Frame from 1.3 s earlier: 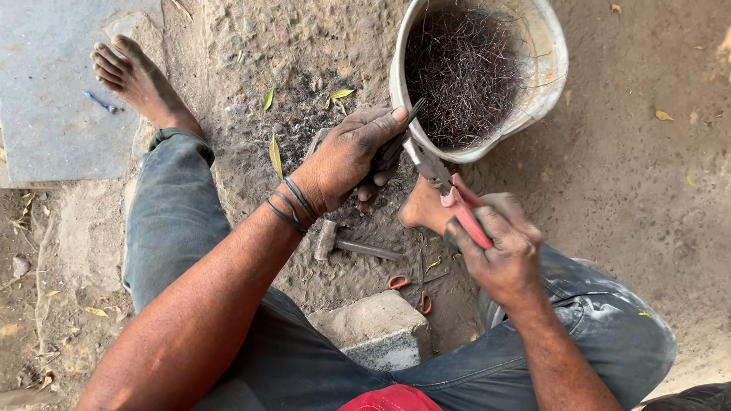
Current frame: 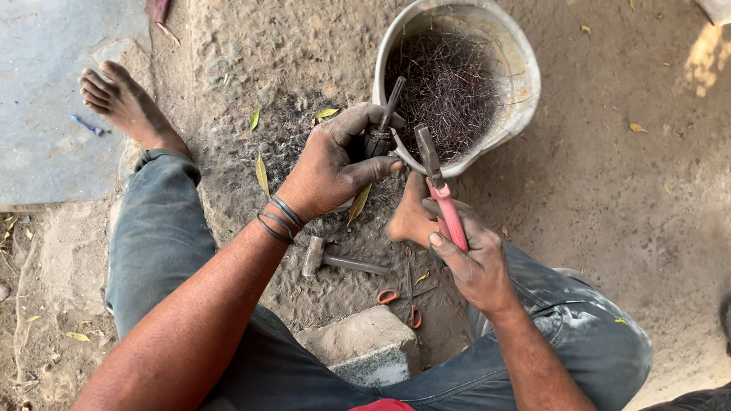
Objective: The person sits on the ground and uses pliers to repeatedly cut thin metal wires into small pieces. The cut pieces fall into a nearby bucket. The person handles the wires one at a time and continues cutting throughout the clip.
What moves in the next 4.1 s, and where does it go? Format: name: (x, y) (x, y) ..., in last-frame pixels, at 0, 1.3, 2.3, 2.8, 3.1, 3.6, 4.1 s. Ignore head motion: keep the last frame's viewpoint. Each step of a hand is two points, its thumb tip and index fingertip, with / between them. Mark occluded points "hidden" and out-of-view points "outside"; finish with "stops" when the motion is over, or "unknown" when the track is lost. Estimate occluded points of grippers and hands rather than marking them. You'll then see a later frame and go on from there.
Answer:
red-handled pliers: (439, 188) (430, 195) (426, 209) (421, 218) (426, 208) (429, 195) (429, 195)
dark motor rotor with metal shaft: (380, 135) (379, 144) (382, 153) (387, 156) (386, 150) (393, 144) (379, 150)
left hand: (398, 171)/(394, 121) (388, 174)/(399, 118) (381, 175)/(406, 117) (387, 186)/(424, 135) (381, 174)/(415, 105) (387, 172)/(406, 121) (390, 182)/(400, 120)
right hand: (434, 238)/(436, 204) (435, 241)/(440, 211) (430, 251)/(432, 259) (444, 267)/(436, 281) (429, 256)/(424, 267) (423, 238)/(432, 227) (430, 235)/(440, 205)

